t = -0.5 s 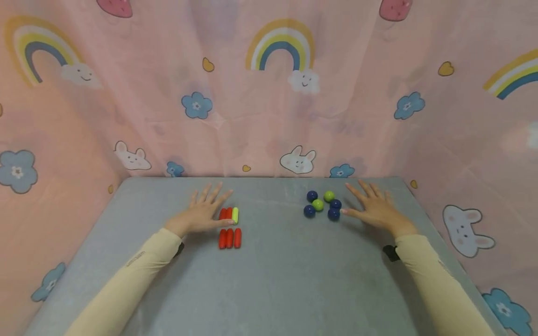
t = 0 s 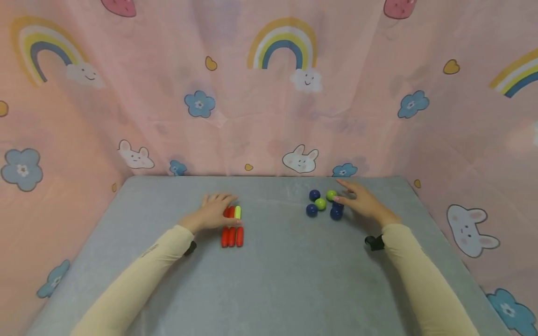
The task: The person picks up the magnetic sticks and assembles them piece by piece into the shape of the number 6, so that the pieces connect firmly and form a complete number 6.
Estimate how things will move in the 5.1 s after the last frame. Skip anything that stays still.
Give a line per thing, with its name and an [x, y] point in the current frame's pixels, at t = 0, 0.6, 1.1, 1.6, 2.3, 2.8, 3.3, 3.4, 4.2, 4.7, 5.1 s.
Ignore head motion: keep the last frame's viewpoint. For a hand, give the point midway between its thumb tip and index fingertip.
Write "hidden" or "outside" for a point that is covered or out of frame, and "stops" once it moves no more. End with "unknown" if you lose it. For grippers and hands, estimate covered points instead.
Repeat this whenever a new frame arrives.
lime green magnetic stick: [238, 213] [238, 213] [240, 213] [241, 211] [248, 206] [258, 203] [263, 203] [266, 203] [282, 209] [288, 221] [291, 224]
lime green magnetic ball: [331, 195] [331, 195] [331, 195] [331, 195] [332, 193] [331, 191] [330, 189] [329, 189] [313, 206] [308, 220] [305, 224]
left hand: [248, 210] [248, 213] [248, 212] [249, 213] [256, 207] [265, 206] [272, 206] [274, 206] [289, 211] [295, 222] [297, 224]
right hand: [342, 187] [336, 187] [336, 189] [335, 190] [338, 187] [337, 185] [334, 186] [334, 186] [320, 203] [315, 218] [313, 222]

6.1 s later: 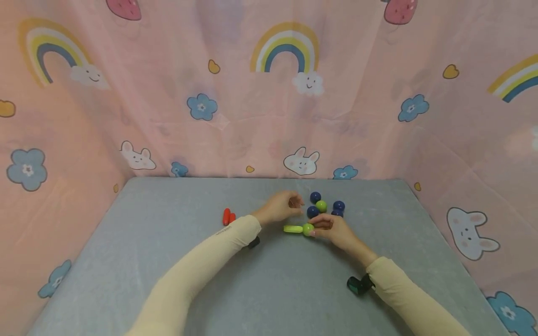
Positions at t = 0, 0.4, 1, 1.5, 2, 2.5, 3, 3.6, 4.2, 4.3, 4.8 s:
lime green magnetic ball: [321, 206] [321, 206] [322, 205] [322, 206] [323, 201] [299, 200] [271, 221] [277, 227] stops
left hand: [310, 208] [324, 201] [330, 204] [330, 205] [331, 199] [307, 199] [280, 220] [286, 226] stops

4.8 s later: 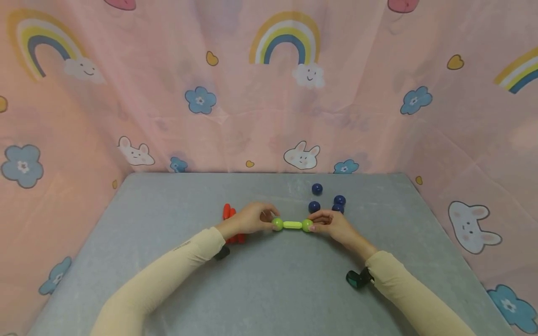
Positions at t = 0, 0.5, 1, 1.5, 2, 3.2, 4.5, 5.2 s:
red magnetic stick: [226, 212] [226, 212] [226, 212] [227, 211] [226, 211] [223, 211] [247, 215] [276, 238]
left hand: [285, 221] [254, 207] [237, 206] [236, 207] [236, 209] [233, 207] [255, 213] [284, 235]

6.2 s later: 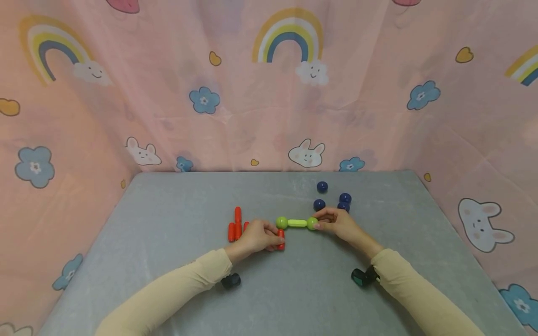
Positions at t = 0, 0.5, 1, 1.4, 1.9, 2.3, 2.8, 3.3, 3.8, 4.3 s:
right hand: [320, 220] [320, 220] [320, 220] [320, 220] [319, 220] [320, 220] [323, 217] [329, 198] [323, 201] [324, 199]

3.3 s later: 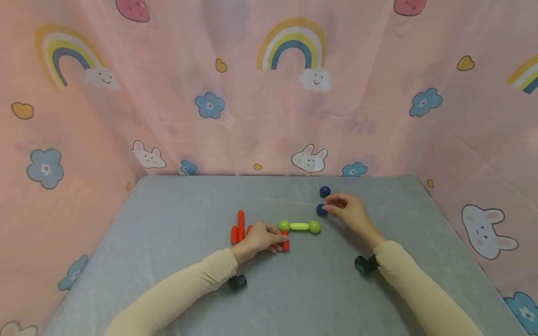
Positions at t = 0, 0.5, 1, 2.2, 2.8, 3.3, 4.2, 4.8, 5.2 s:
lime green magnetic stick: [299, 226] [300, 224] [301, 224] [300, 220] [300, 216] stops
lime green magnetic ball: [314, 227] [316, 226] [316, 226] [316, 221] [314, 217] stops
lime green magnetic ball: [284, 226] [285, 224] [286, 222] [286, 218] [285, 215] stops
red magnetic stick: [285, 241] [286, 238] [286, 237] [285, 233] [286, 229] stops
dark blue magnetic ball: [322, 210] [321, 210] [321, 206] [303, 241] [293, 243] [288, 243] stops
left hand: [294, 239] [295, 235] [295, 234] [295, 230] [295, 226] stops
right hand: [331, 203] [326, 205] [327, 203] [309, 236] [301, 238] [297, 239] stops

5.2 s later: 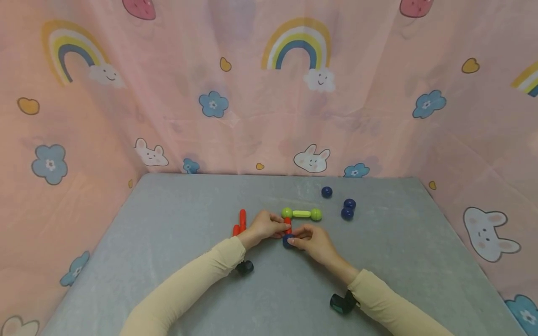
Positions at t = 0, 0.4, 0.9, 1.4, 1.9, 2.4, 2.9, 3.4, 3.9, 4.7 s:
red magnetic stick: [243, 217] [243, 217] [243, 217] [243, 217] [243, 217] [242, 215] [243, 211] [243, 207] [255, 209] [279, 248]
left hand: [296, 225] [296, 225] [296, 226] [282, 214] [252, 213] [252, 213] [252, 209] [253, 207] [266, 207] [288, 243]

